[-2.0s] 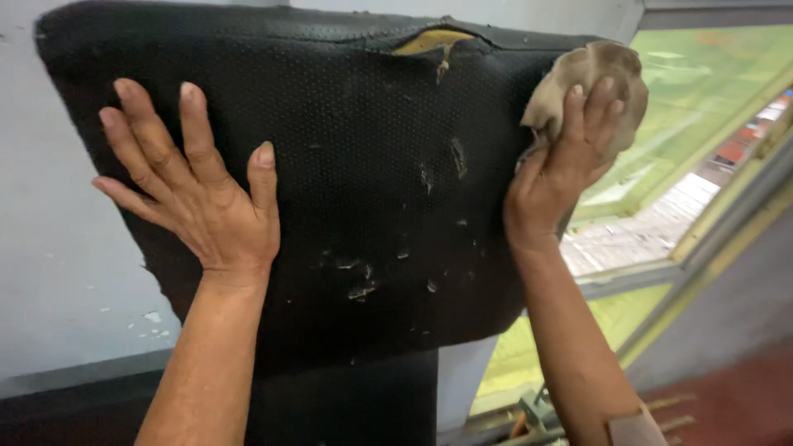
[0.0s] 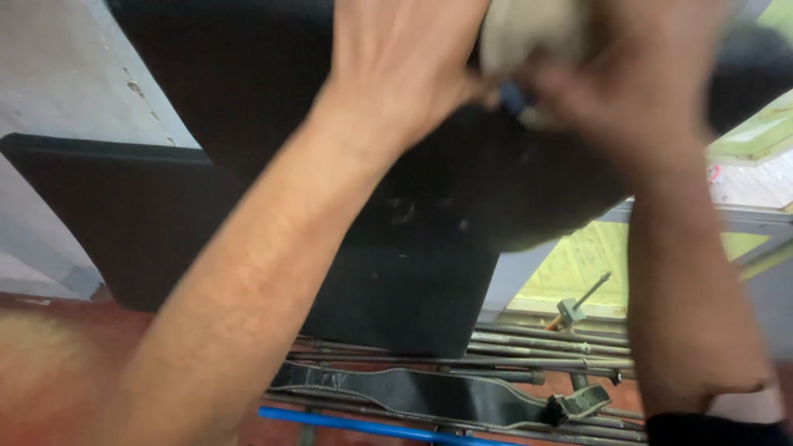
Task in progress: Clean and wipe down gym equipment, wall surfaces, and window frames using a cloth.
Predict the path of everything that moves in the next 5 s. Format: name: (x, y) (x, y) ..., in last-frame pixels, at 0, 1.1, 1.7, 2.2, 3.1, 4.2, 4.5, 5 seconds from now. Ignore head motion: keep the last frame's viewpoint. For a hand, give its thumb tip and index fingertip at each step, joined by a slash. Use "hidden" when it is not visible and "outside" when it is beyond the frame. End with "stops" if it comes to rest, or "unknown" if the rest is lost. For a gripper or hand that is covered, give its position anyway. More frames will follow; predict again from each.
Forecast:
small torn black pad: (434, 111) (389, 316) (396, 306) (375, 293) stops
round beige and black cloth: (545, 56) (411, 283) (445, 222) (410, 208) (399, 204) (410, 209) (377, 197) (391, 205)
right hand: (535, 94)/(555, 25) (415, 298)/(401, 270) (442, 243)/(433, 209) (392, 214)/(396, 186) (394, 208)/(393, 184) (460, 215)/(462, 198) (465, 218)/(465, 200) (457, 218)/(460, 200)

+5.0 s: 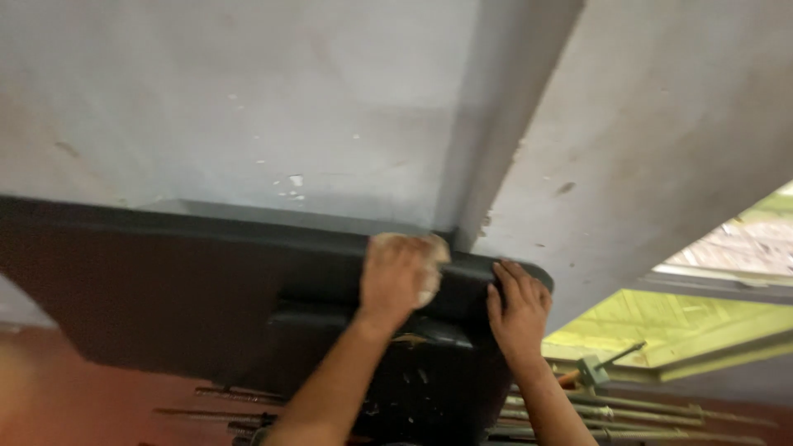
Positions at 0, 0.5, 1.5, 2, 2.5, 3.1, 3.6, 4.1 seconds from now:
round beige and black cloth: (411, 266) (350, 260) (368, 275) (470, 286) (652, 120) (698, 31) outside outside
left hand: (424, 270)/(420, 242) (361, 255)/(356, 236) (389, 287)/(380, 256) (454, 278)/(449, 243) (623, 190)/(609, 147) outside (727, 32)/outside (687, 38)/outside
right hand: (493, 287)/(497, 265) (391, 276)/(389, 241) (391, 287)/(387, 250) (480, 293)/(458, 265) (593, 137)/(688, 85) (624, 46)/outside outside outside

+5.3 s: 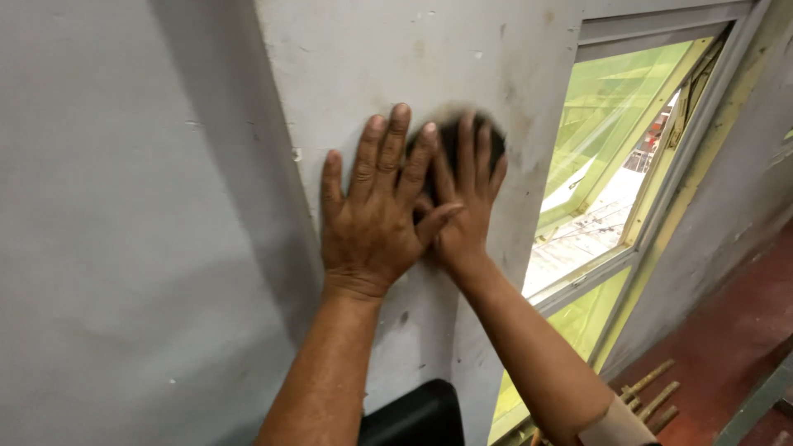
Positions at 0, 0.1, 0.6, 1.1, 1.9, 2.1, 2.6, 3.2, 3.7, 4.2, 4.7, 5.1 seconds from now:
round beige and black cloth: (456, 159) (479, 168) (542, 122) (574, 69) (566, 33) (552, 53) (570, 70) (562, 81) (547, 116) (518, 141) (467, 266) (443, 243)
left hand: (461, 200)/(428, 125) (468, 198)/(435, 122) (510, 147)/(478, 92) (599, 127)/(578, 53) (614, 118)/(590, 43) (602, 113)/(577, 47) (605, 108)/(578, 48) (573, 95)/(580, 52) (576, 141)/(570, 92) (546, 163)/(546, 118) (490, 265)/(484, 239) (460, 249)/(455, 212)
right hand: (424, 175)/(447, 125) (450, 177)/(461, 129) (497, 140)/(515, 82) (530, 97)/(544, 35) (521, 51)/outside (511, 59)/(518, 2) (515, 90)/(544, 31) (623, 69)/(626, 25) (650, 84)/(632, 20) (583, 78)/(586, 43) (497, 239)/(497, 205) (443, 293)/(442, 241)

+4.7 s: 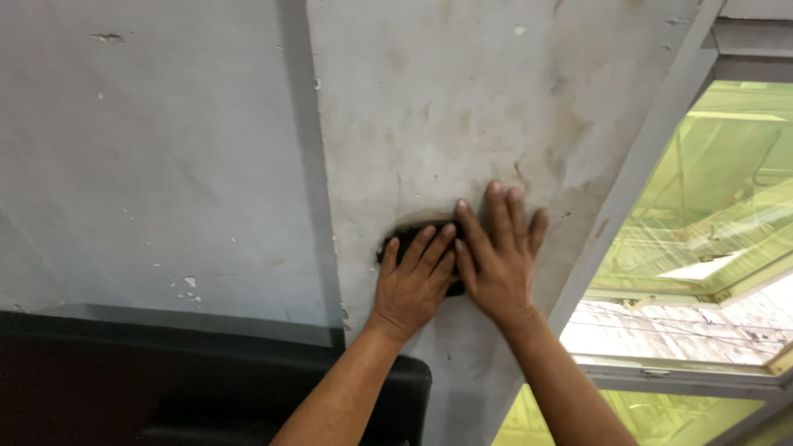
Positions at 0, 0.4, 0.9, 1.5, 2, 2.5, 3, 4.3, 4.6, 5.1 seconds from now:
round beige and black cloth: (424, 255) (392, 218) (382, 135) (423, 68) (422, 44) (436, 137) (428, 127) (460, 69) (469, 175) (439, 154)
left hand: (451, 267)/(453, 237) (416, 233)/(412, 192) (420, 155)/(409, 105) (443, 98)/(455, 45) (362, 91)/(351, 33) (395, 114)/(378, 41) (408, 140)/(390, 50) (439, 137)/(438, 71) (432, 135)/(420, 64) (431, 145)/(417, 72)
right hand: (453, 239)/(460, 201) (371, 263)/(386, 214) (362, 191)/(378, 131) (383, 126)/(435, 48) (374, 77)/(411, 8) (385, 172)/(410, 116) (385, 156)/(394, 104) (422, 118)/(461, 63) (420, 204)/(442, 149) (393, 171)/(426, 118)

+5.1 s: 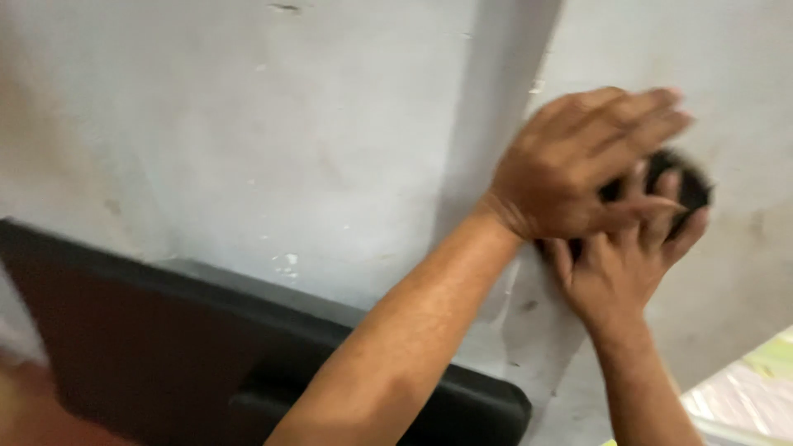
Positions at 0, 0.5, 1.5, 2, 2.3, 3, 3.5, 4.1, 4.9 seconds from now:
round beige and black cloth: (632, 204) (651, 252) outside (785, 302) (658, 291) (713, 310) (730, 328) (730, 283) (643, 203)
left hand: (678, 209)/(686, 115) (680, 192)/(700, 114) (676, 168)/(718, 118) (706, 185)/(747, 126) (721, 199)/(739, 125) (716, 243)/(730, 174) outside outside (663, 254)/(684, 201)
right hand: (562, 212)/(621, 157) (585, 255)/(645, 213) (716, 260)/outside (687, 300)/(759, 255) (598, 297)/(634, 257) (649, 303)/(707, 273) (666, 311)/(737, 286) (639, 277)/(712, 243) (583, 212)/(645, 167)

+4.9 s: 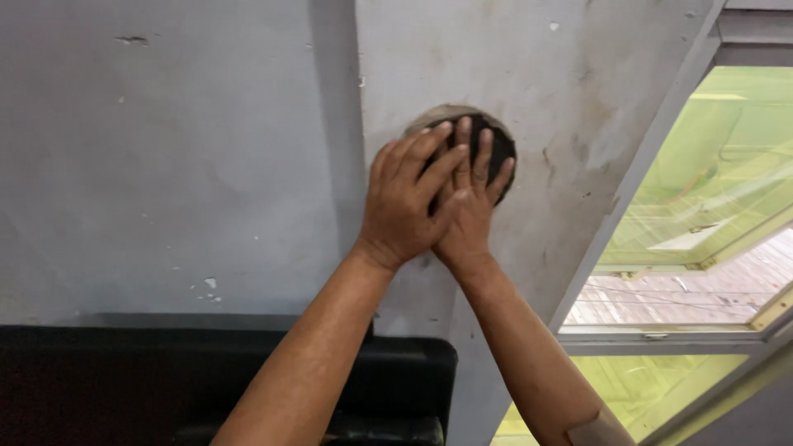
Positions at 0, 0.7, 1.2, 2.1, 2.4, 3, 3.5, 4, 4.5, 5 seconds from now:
round beige and black cloth: (461, 159) (427, 182) (420, 187) (422, 251) (441, 154) (429, 175) (427, 214) (416, 256) (450, 114) (424, 212)
left hand: (467, 194)/(465, 150) (460, 209)/(445, 147) (469, 206)/(454, 155) (454, 263)/(450, 228) (483, 171)/(477, 122) (472, 190)/(466, 141) (451, 223)/(461, 189) (442, 268)/(449, 234) (501, 151)/(498, 85) (474, 226)/(460, 184)
right hand: (423, 176)/(453, 130) (488, 170)/(485, 133) (471, 165)/(491, 114) (461, 258)/(470, 216) (461, 255)/(471, 218) (470, 268)/(475, 217) (462, 253)/(458, 231) (454, 292)/(450, 268) (440, 245)/(466, 200) (417, 270)/(446, 223)

